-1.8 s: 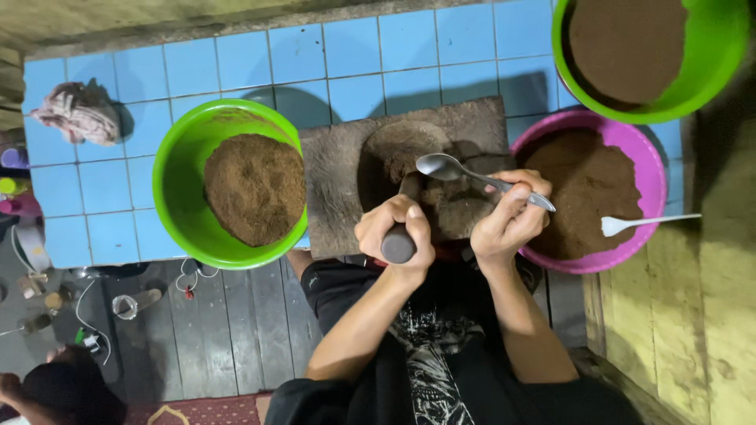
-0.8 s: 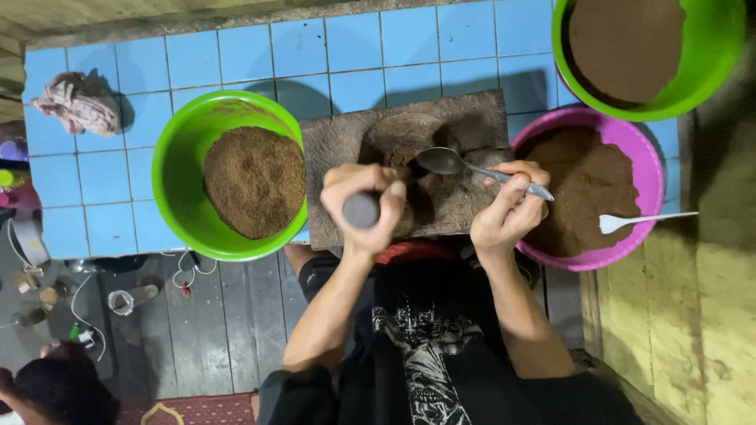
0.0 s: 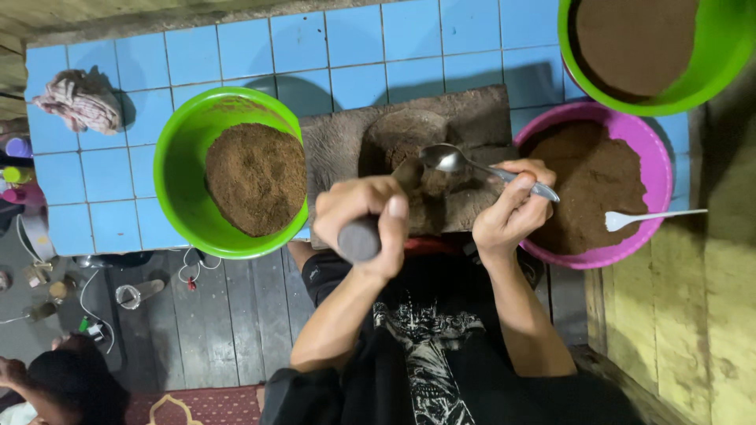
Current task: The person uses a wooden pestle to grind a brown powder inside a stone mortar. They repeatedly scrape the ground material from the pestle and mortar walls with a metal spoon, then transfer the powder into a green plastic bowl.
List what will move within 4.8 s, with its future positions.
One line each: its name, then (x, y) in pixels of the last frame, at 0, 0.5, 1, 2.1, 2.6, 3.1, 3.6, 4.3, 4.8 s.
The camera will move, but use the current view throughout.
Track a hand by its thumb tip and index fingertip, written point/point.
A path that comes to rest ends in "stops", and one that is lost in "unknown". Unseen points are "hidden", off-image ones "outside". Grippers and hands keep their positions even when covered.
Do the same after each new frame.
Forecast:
dark wooden pestle: (378, 213) (387, 202) (408, 209) (367, 215) (365, 196) (372, 190) (398, 203) (401, 202) (401, 190)
left hand: (404, 191)/(394, 230) (407, 180)/(399, 211) (429, 194)/(419, 222) (388, 200)/(385, 235) (367, 168)/(375, 204) (382, 156)/(383, 193) (415, 173)/(411, 210) (416, 174)/(412, 209) (416, 155)/(415, 189)

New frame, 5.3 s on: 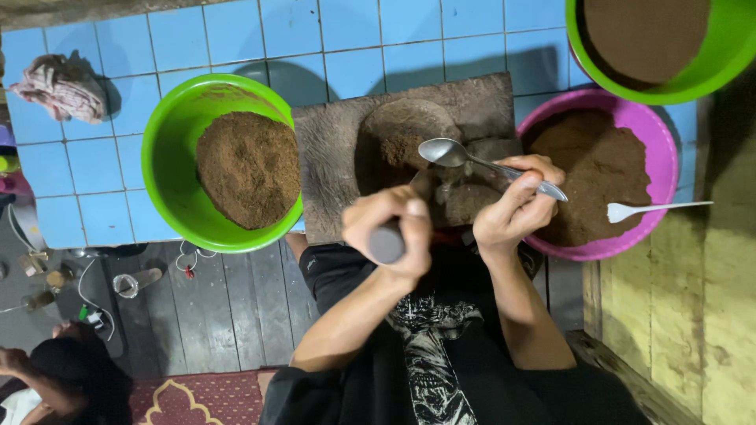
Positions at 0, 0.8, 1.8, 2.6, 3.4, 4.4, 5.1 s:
dark wooden pestle: (400, 218) (379, 177) (369, 194) (384, 212) (388, 200) (351, 218) (344, 218)
left hand: (423, 198)/(418, 232) (396, 145)/(399, 174) (379, 165)/(394, 191) (398, 197)/(403, 213) (396, 182)/(394, 214) (358, 200)/(371, 235) (345, 197)/(358, 232)
right hand: (535, 175)/(513, 164) (557, 183)/(534, 169) (550, 180)/(526, 167) (546, 178)/(520, 165) (539, 178)/(516, 167) stops

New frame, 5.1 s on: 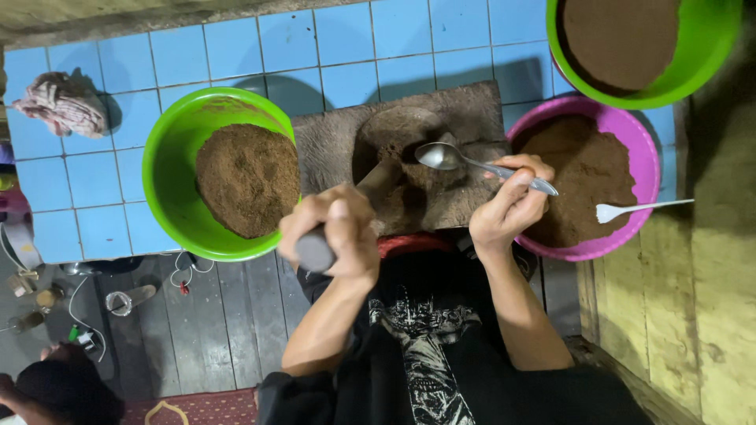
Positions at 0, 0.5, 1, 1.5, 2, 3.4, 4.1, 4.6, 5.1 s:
dark wooden pestle: (345, 215) (350, 198) (365, 196) (399, 201) (383, 191) (367, 206) (374, 201) (373, 203) (403, 211)
left hand: (346, 194)/(358, 228) (349, 178)/(359, 214) (371, 173)/(379, 203) (412, 174)/(406, 204) (390, 164)/(393, 193) (374, 187)/(376, 220) (388, 182)/(381, 212) (380, 186)/(378, 217) (418, 199)/(413, 229)

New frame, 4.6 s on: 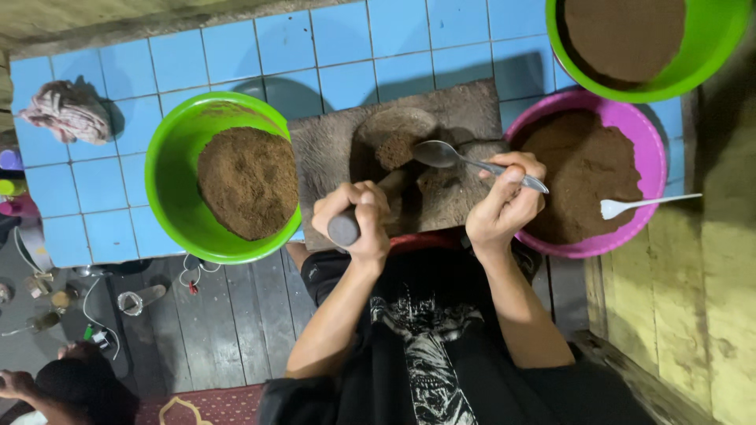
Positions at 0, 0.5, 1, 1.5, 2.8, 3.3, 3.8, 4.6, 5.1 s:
dark wooden pestle: (367, 205) (396, 214) (380, 223) (355, 210) (352, 197) (370, 186) (379, 186) (378, 200) (376, 176)
left hand: (373, 188)/(372, 219) (411, 202)/(408, 231) (393, 211)/(395, 240) (368, 190)/(366, 224) (354, 168)/(362, 206) (373, 159)/(380, 191) (387, 158)/(387, 192) (386, 176)/(389, 205) (379, 143)/(385, 177)

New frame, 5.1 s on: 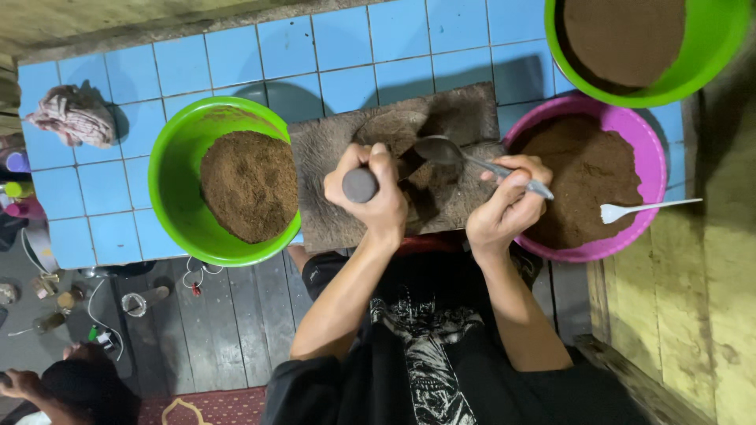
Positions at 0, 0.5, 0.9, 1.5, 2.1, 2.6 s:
dark wooden pestle: (374, 177) (359, 203) (356, 189) (353, 184) (320, 191) (328, 186)
metal spoon: (482, 165) (479, 166) (476, 168) (472, 166) (444, 162) (450, 159)
left hand: (376, 145)/(383, 179) (352, 171)/(368, 214) (362, 164)/(366, 195) (354, 147)/(364, 183) (312, 163)/(313, 183) (333, 204)/(289, 161)
right hand: (521, 174)/(503, 163) (516, 174)/(500, 165) (515, 173)/(498, 164) (508, 165)/(489, 160) (441, 160)/(445, 166) (465, 178)/(508, 126)

